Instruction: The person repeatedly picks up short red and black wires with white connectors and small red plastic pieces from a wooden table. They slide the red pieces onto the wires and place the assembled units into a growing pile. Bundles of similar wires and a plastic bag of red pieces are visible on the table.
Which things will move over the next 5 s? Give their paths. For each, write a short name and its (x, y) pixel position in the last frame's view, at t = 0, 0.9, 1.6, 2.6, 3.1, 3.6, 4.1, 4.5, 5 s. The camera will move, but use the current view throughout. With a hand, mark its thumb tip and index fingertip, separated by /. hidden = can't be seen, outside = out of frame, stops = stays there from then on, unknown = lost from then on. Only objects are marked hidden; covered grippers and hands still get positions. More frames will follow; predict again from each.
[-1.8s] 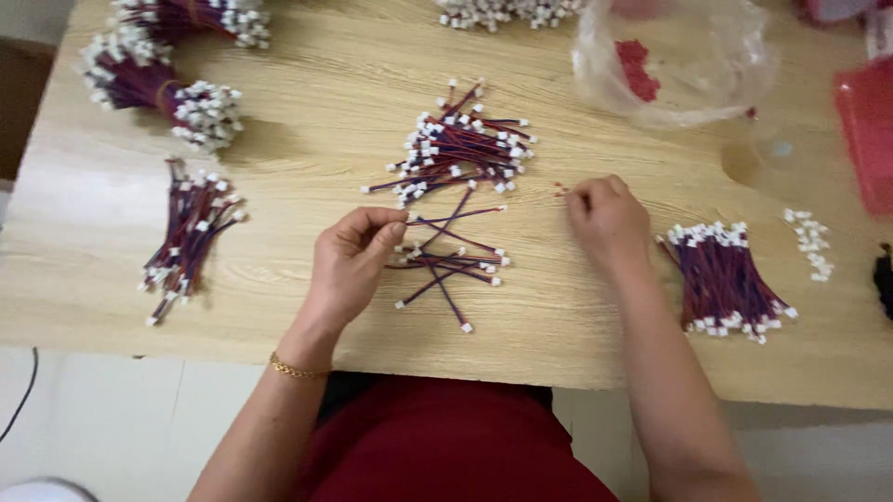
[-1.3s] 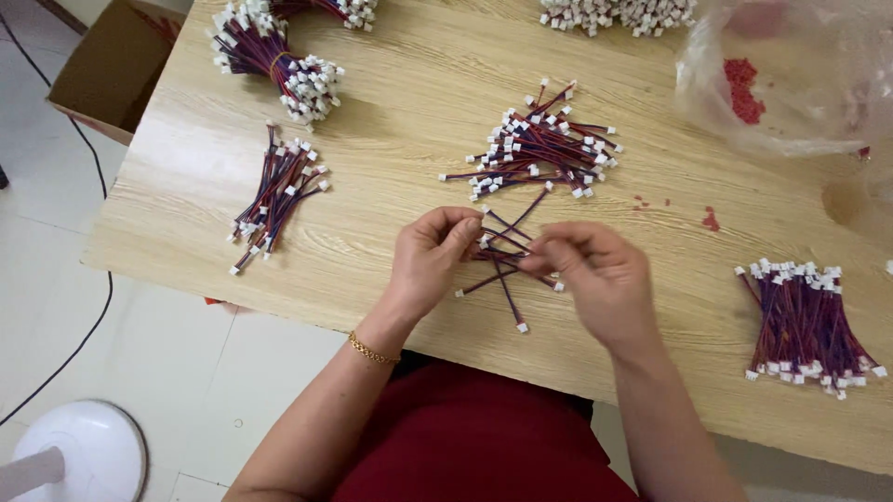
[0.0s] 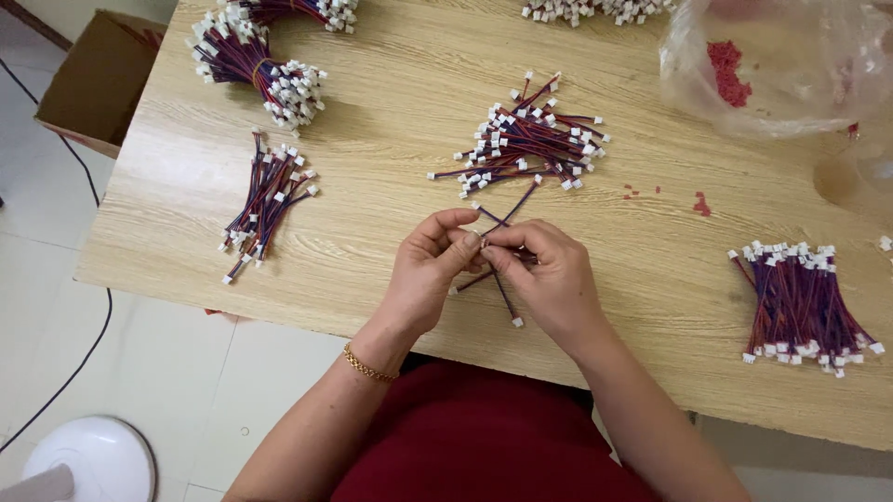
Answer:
small bunch of wires with white connectors: (500, 271) (500, 271) (500, 271) (500, 256) (506, 252) (501, 265) stops
red and black wire with white connectors: (460, 172) (460, 172) (460, 172) (460, 172) (460, 172) (460, 172) (462, 165) (516, 185) (491, 225)
tiny red plastic piece: hidden hidden hidden hidden hidden hidden (634, 187) (548, 210) hidden
left hand: (473, 236)/(473, 217) (482, 234)/(482, 214) (485, 239)/(482, 218) (479, 255)/(477, 229) (489, 263)/(492, 245) (433, 190)/(432, 163) (428, 173)/(430, 166) (466, 206)/(462, 195) (477, 225)/(472, 211)
right hand: (489, 249)/(488, 238) (492, 244)/(490, 236) (492, 254)/(492, 244) (484, 305)/(510, 204) (523, 266)/(518, 249) (624, 195)/(629, 191) (640, 202)/(641, 207) (551, 227)/(553, 212) (488, 233)/(490, 225)

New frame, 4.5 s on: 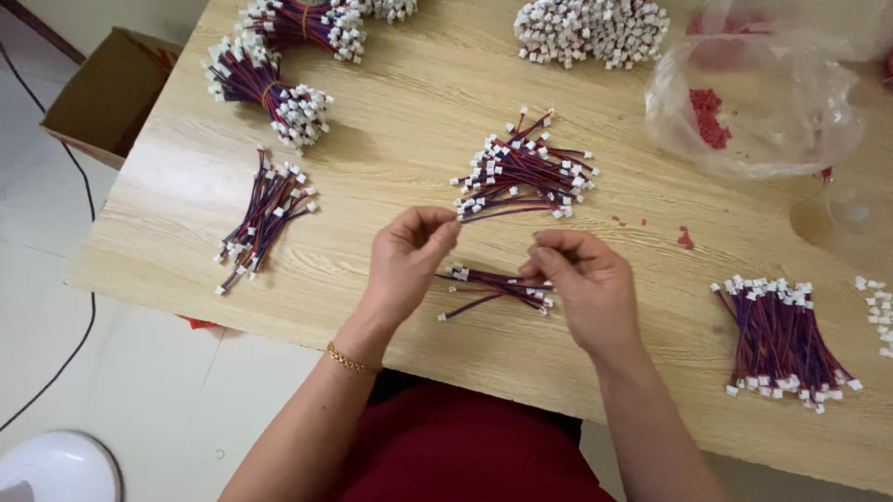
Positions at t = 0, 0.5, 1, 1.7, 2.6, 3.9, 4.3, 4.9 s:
red and black wire with white connectors: (505, 212) (478, 249) (481, 268) (486, 267) (481, 248) (500, 259) stops
left hand: (457, 229)/(454, 219) (467, 248)/(463, 235) (473, 261)/(471, 246) (463, 262)/(461, 250) (469, 245)/(466, 224) (497, 254)/(499, 229) (490, 249)/(490, 226) (499, 262)/(499, 240)
right hand: (537, 253)/(539, 239) (476, 256)/(478, 248) (477, 272)/(482, 263) (497, 269)/(497, 264) (477, 251)/(481, 243) (497, 261)/(496, 254) (494, 263)/(496, 250) (500, 270)/(497, 259)

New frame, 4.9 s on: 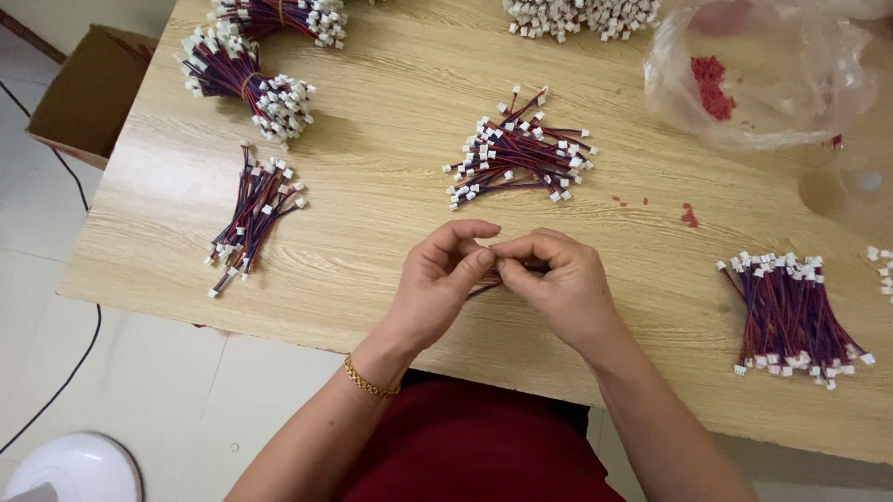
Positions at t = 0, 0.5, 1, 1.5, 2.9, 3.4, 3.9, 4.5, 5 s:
red and black wire with white connectors: hidden hidden hidden hidden (506, 200) (485, 227) (489, 245) (479, 247) (481, 251)
left hand: (497, 255)/(496, 232) (467, 245)/(471, 231) (470, 256)/(474, 249) (491, 163)/(493, 151) (469, 212)/(468, 200) (455, 230)/(457, 216) (465, 240)/(467, 229) (468, 244)/(462, 225) (475, 249)/(474, 229)
right hand: (498, 264)/(494, 253) (495, 258)/(487, 251) (503, 256)/(499, 253) (658, 232)/(659, 220) (617, 199)/(622, 200) (653, 206)/(667, 198) (515, 241)/(512, 230) (483, 248)/(479, 242) (478, 255)/(479, 249)

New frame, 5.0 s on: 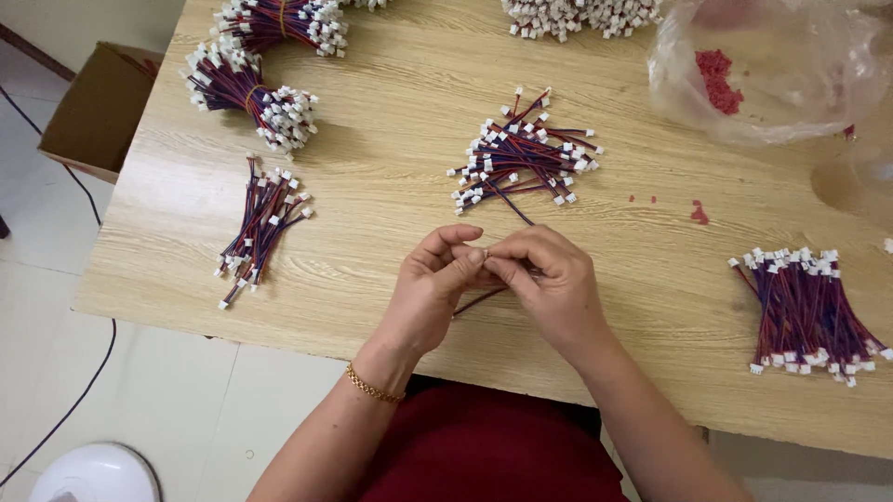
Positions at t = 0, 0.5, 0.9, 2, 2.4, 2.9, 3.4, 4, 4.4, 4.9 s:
red and black wire with white connectors: (488, 255) (486, 257) (517, 260) hidden hidden hidden hidden hidden hidden hidden
red and black wire with white connectors: (512, 206) (512, 206) (512, 206) (516, 190) (510, 217) (497, 252) (493, 258) (482, 258) (507, 259) hidden
left hand: (482, 252)/(481, 232) (479, 256)/(476, 237) (463, 238)/(469, 230) (491, 183)/(492, 179) (470, 214)/(474, 212) (484, 252)/(480, 225) (486, 257)/(482, 229) (489, 273)/(485, 242) (464, 229)/(466, 217) (483, 193)/(482, 184)
right hand: (485, 259)/(486, 253) (488, 266)/(487, 252) (603, 220)/(600, 208) (616, 204)/(632, 188) (516, 245)/(517, 232) (496, 254)/(493, 246) (489, 264)/(491, 256) (489, 273)/(479, 263) (538, 234)/(532, 224) (649, 200)/(663, 199)

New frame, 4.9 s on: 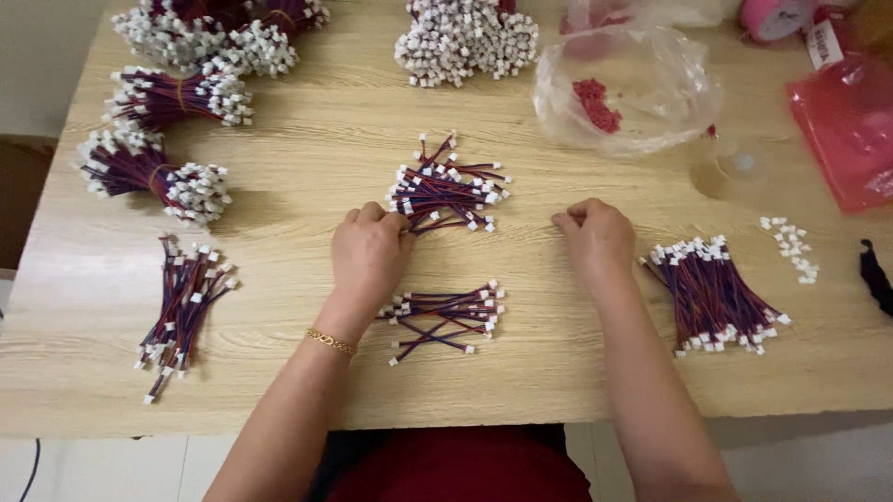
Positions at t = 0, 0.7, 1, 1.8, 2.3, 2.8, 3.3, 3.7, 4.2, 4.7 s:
small bunch of wires with white connectors: (444, 314) (444, 314) (444, 314) (444, 314) (444, 314) (444, 314) (444, 314) (423, 319) (443, 299) (566, 262)
red and black wire with white connectors: (435, 226) (417, 253) (430, 257) (422, 277) (422, 301) (421, 300) (422, 302) (424, 300) hidden hidden
left hand: (407, 236)/(404, 228) (396, 267)/(394, 259) (407, 277)/(413, 269) (412, 283)/(405, 264) (416, 298)/(408, 275) (422, 302)/(416, 281) (425, 312)/(420, 288) (366, 299)/(372, 284) (376, 314)/(388, 287) (381, 314)/(384, 292)
right hand: (560, 217)/(572, 214) (499, 248)/(498, 235) (438, 290)/(438, 271) (422, 285)/(417, 278) (416, 303)/(414, 295) (414, 308)/(414, 298) (428, 313)/(419, 302) (445, 341)/(459, 263) (464, 314)/(471, 297) (541, 267)/(533, 262)

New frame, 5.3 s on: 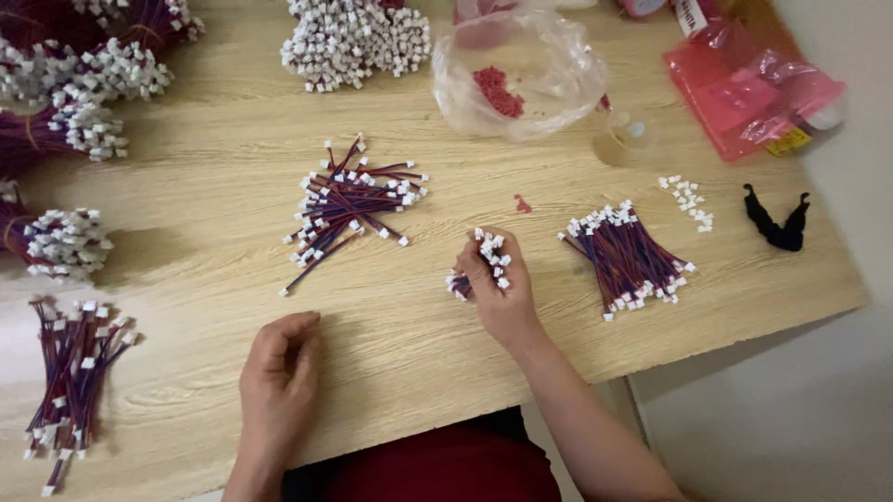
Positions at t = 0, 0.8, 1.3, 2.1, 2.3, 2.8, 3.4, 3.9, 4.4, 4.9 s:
small bunch of wires with white connectors: (479, 268) (451, 307) (606, 239) hidden hidden hidden hidden hidden hidden hidden
red and black wire with white connectors: (318, 261) (318, 261) (318, 261) (324, 271) (327, 279) (334, 278) (374, 302) (376, 296) (375, 302) (357, 313)
left hand: (311, 340)/(313, 320) (469, 332)/(468, 264) (331, 320)/(322, 287) (289, 296)/(285, 291) (279, 296)/(277, 293) (308, 321)/(309, 300) (326, 316)/(323, 311) (321, 317)/(326, 304) (325, 321)/(327, 308) (328, 324)/(317, 305)
right hand: (465, 255)/(472, 236) (489, 298)/(486, 282) (569, 248)/(599, 235) (532, 204)/(527, 196) (518, 228)/(513, 218) (495, 247)/(492, 234) (475, 252)/(480, 247) (360, 330)/(358, 317) (344, 332)/(342, 323) (337, 325)/(326, 321)

